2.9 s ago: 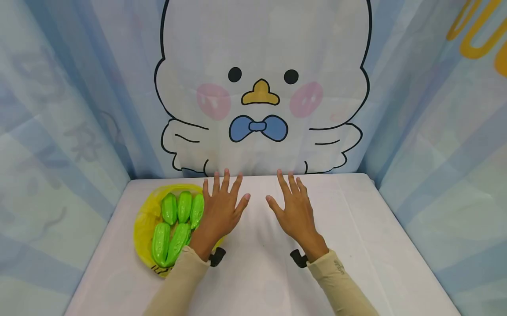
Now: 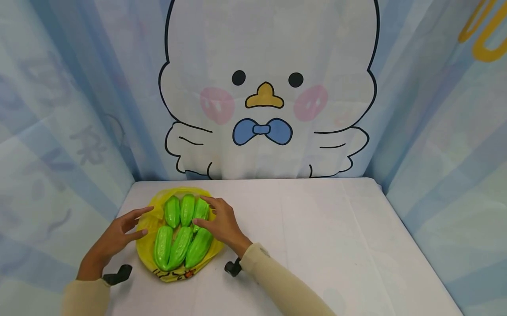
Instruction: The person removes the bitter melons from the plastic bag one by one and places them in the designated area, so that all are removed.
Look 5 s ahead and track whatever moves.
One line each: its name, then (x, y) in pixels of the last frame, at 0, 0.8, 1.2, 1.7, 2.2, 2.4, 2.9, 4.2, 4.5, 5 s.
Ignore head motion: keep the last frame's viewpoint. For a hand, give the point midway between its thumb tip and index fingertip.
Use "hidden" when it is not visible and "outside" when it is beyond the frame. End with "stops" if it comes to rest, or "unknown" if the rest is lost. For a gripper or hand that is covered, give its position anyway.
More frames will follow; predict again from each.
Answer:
green bitter melon: (201, 213) (201, 213) (201, 213) (201, 212) (202, 210) (203, 209) (204, 206) (236, 201) (239, 203) (242, 206)
right hand: (199, 207) (199, 208) (199, 210) (201, 210) (202, 207) (203, 207) (206, 204) (237, 198) (240, 200) (243, 202)

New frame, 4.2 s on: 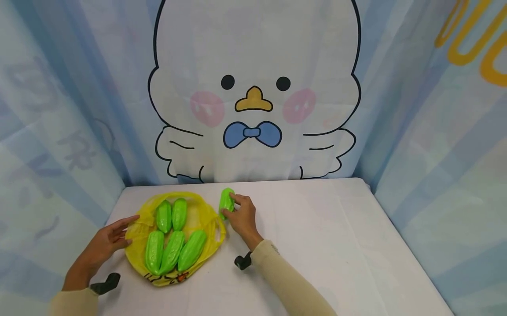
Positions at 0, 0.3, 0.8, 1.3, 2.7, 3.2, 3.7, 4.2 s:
right hand: (229, 200) (232, 203) (235, 205) (236, 204) (206, 195) (193, 199) (184, 203) (179, 205)

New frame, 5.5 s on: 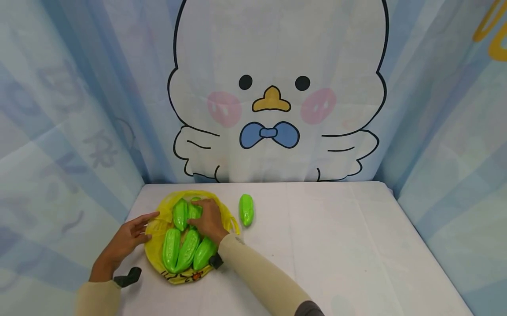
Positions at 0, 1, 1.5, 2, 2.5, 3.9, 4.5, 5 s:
green bitter melon: (194, 212) (193, 210) (197, 208) (212, 204) (227, 202) (262, 200) (267, 204) (268, 207)
right hand: (192, 210) (190, 208) (195, 205) (210, 201) (225, 199) (261, 196) (266, 200) (267, 203)

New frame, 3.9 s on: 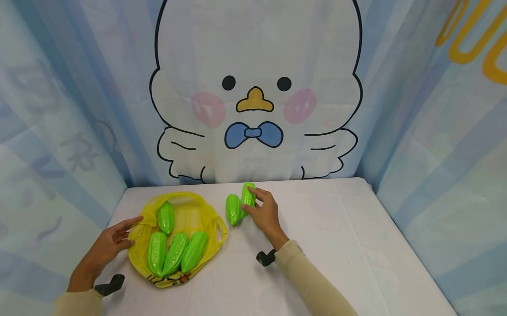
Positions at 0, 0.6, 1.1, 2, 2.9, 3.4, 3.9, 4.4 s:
right hand: (247, 195) (253, 199) (253, 201) (250, 193) (208, 191) (188, 195) (176, 200) (168, 206)

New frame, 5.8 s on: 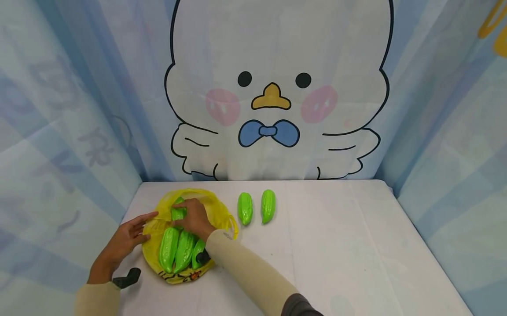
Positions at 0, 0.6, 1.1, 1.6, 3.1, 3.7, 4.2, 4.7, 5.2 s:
green bitter melon: (179, 212) (180, 211) (181, 212) (182, 212) (224, 204) (247, 203) (268, 202) (284, 201) (290, 204)
right hand: (175, 214) (177, 213) (178, 213) (179, 214) (223, 205) (247, 204) (267, 201) (283, 200) (289, 203)

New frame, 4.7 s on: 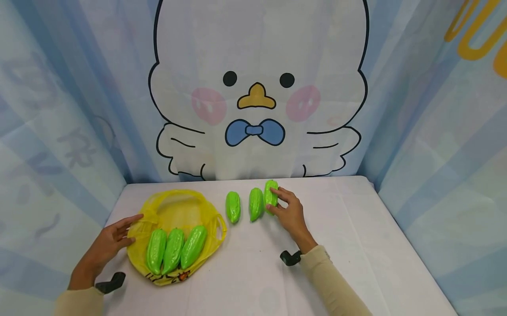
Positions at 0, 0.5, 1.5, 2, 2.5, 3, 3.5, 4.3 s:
right hand: (270, 197) (276, 200) (278, 199) (271, 196) (251, 204) (228, 215) (209, 229) (189, 243)

